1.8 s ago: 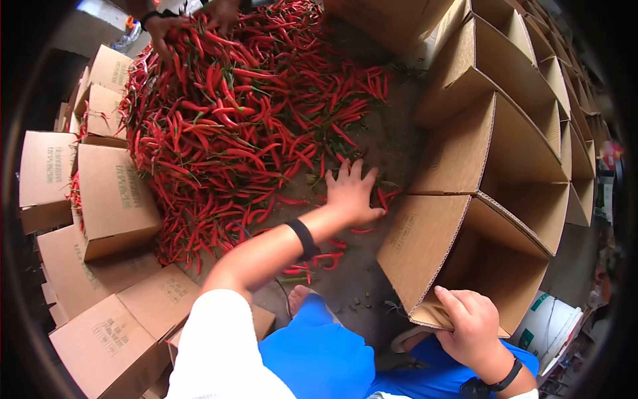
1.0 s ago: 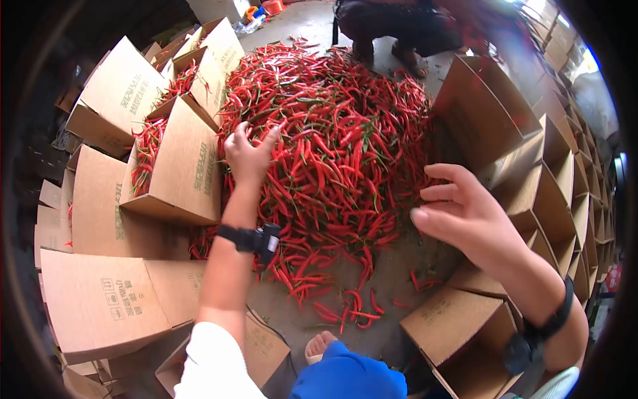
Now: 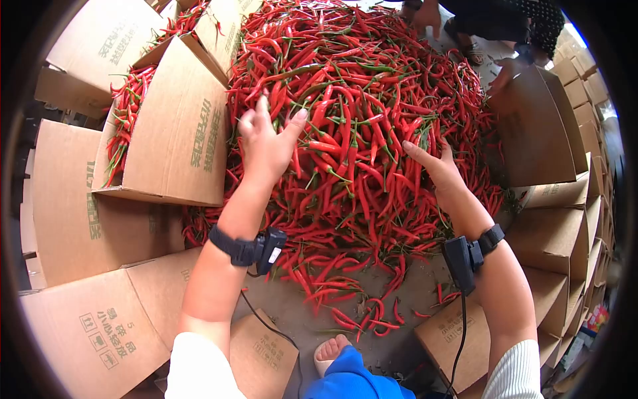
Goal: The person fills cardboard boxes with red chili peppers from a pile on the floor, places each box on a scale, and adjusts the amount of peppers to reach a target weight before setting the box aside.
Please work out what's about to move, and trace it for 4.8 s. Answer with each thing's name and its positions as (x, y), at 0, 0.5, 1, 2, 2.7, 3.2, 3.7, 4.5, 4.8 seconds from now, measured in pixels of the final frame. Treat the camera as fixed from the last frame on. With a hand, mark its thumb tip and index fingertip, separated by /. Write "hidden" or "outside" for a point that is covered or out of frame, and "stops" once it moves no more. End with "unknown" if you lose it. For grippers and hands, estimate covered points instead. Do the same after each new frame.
single red chili pepper: hidden (331, 150) (545, 311) hidden hidden hidden hidden hidden hidden
large bunch of red chili peppers: hidden hidden hidden hidden (395, 222) (349, 167) (352, 167) (391, 190) (425, 208)
left hand: (304, 119)/(256, 97) (346, 188)/(336, 181) (561, 312)/(564, 302) (528, 260)/(522, 260) (357, 180)/(323, 166) (272, 122)/(270, 129) (319, 140)/(325, 145) (316, 229)/(346, 201) (335, 281)/(379, 226)
right hand: (409, 144)/(434, 141) (457, 209)/(471, 189) (537, 329)/(533, 299) unknown

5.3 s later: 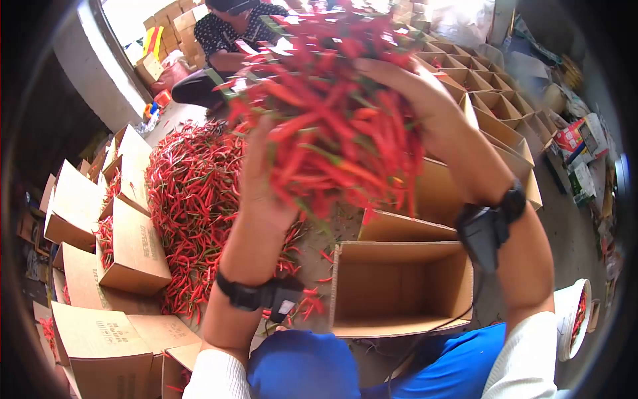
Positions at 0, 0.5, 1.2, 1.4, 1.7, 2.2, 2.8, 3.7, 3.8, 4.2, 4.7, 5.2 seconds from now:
open cardboard box: (401, 284) (401, 284) (401, 284) (401, 284) (401, 284) (361, 277) (252, 261) (317, 255) (335, 262) (371, 271) (378, 289) (378, 289)
large bunch of red chili peppers: (334, 115) (441, 168) (405, 203) stops
left hand: (261, 120)/(296, 107) (435, 172)/(430, 155) (276, 153)/(283, 153) (193, 198)/(195, 203) (183, 221)/(180, 231) (209, 224)/(192, 233) (184, 216)/(176, 217) (285, 246)/(290, 240) (311, 256)/(310, 239) (346, 282)/(346, 253) (318, 296)/(317, 290) (204, 235)/(190, 237)
right hand: (372, 68)/(353, 60) (469, 182)/(474, 167) (421, 178)/(418, 171) (281, 178)/(287, 174) (226, 229)/(239, 222) (340, 242)/(331, 237) (208, 189)/(215, 189) (348, 300)/(346, 283) (358, 287)/(353, 270) (332, 312)/(321, 293) (275, 242)/(273, 227) (228, 191)/(242, 190)

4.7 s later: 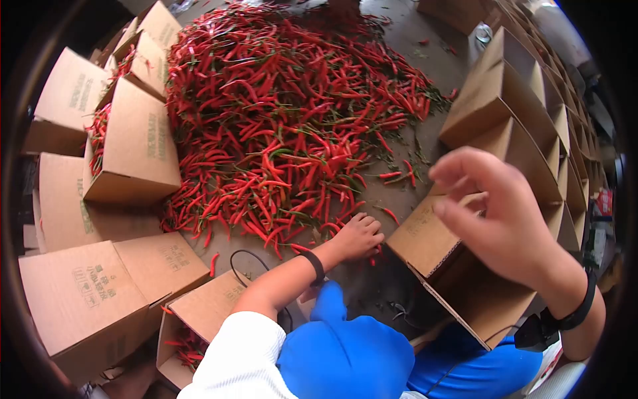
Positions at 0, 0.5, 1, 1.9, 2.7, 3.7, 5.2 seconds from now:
bunch of red chili peppers: hidden hidden (294, 153) (294, 159) (268, 116) (436, 283) hidden
left hand: (374, 246)/(376, 239) (242, 134)/(219, 134) (260, 141)/(235, 153) (287, 156)/(269, 156) (240, 87)/(245, 79) (428, 170)/(430, 176) (250, 87)/(242, 95)
right hand: (443, 207)/(443, 177) (303, 79)/(319, 84) (307, 119)/(353, 119) (288, 145)/(320, 149) (259, 89)/(270, 95) (501, 285)/(489, 254) (256, 75)/(272, 78)

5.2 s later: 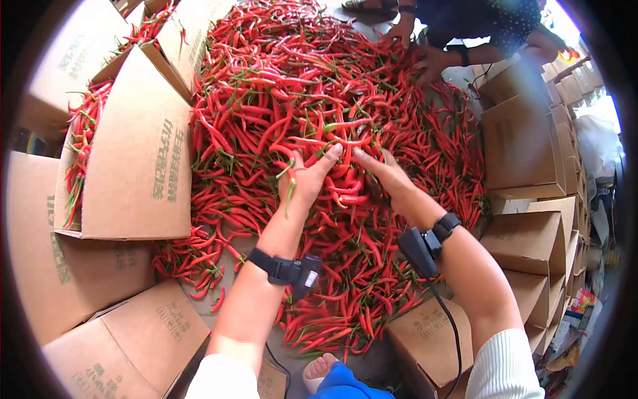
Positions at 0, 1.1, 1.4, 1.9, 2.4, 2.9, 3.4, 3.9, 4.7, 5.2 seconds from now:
bunch of red chili peppers: (337, 160) (534, 394) (482, 373) (455, 380) (455, 380) (455, 380) (455, 380) (455, 380) hidden hidden
bunch of red chili peppers: hidden hidden hidden hidden hidden (353, 240) (366, 226) (382, 232) (488, 379) (448, 374)

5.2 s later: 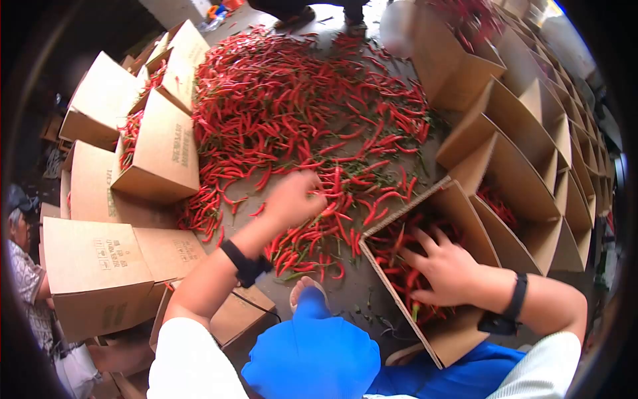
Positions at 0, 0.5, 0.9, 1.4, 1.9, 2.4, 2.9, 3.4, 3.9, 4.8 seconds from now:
open cardboard box: (431, 271) (431, 271) (421, 265) (425, 258) (431, 260) (444, 266) stops
bunch of red chili peppers: (417, 269) (430, 272) stops
left hand: (321, 199)/(319, 184) (324, 214)/(339, 202) (351, 186)/(357, 169) (308, 133)/(315, 123) (295, 275)/(316, 275) (270, 192)/(272, 173) (344, 348)/(358, 296) unknown
right hand: (418, 291)/(409, 252) (389, 197)/(383, 176) (391, 200)/(416, 207) (412, 207)/(433, 212) (405, 206)/(429, 215) (476, 134)/(478, 102) (568, 82)/(576, 90) (480, 335)/(495, 307) unknown

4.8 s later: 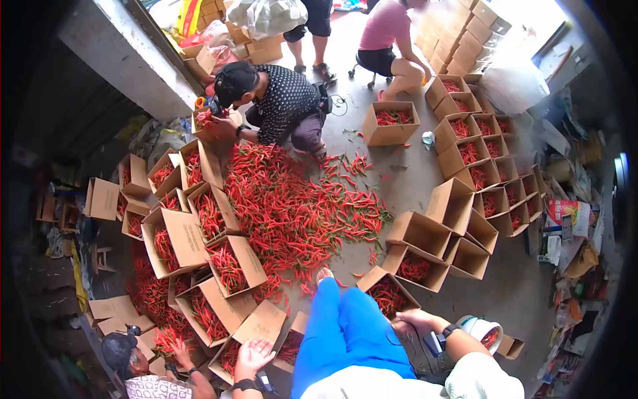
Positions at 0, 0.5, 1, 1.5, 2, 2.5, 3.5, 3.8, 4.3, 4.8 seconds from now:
left hand: (249, 339)/(259, 341) (272, 287)/(276, 288) (383, 121)/(394, 126) (413, 83)/(418, 89) (441, 77)/(441, 85) (484, 105)/(477, 114) (499, 102)/(499, 103) (504, 115)/(500, 120) (525, 142)/(525, 146) (521, 142)/(523, 145)
right hand: (398, 316)/(393, 324) (415, 282)/(420, 276) (468, 177)/(464, 177) (490, 155)/(489, 160) (486, 160)/(479, 171) (493, 194)/(481, 201) (488, 175)/(480, 171) (489, 204)/(481, 201) (507, 280)/(497, 280) (509, 276)/(503, 275)

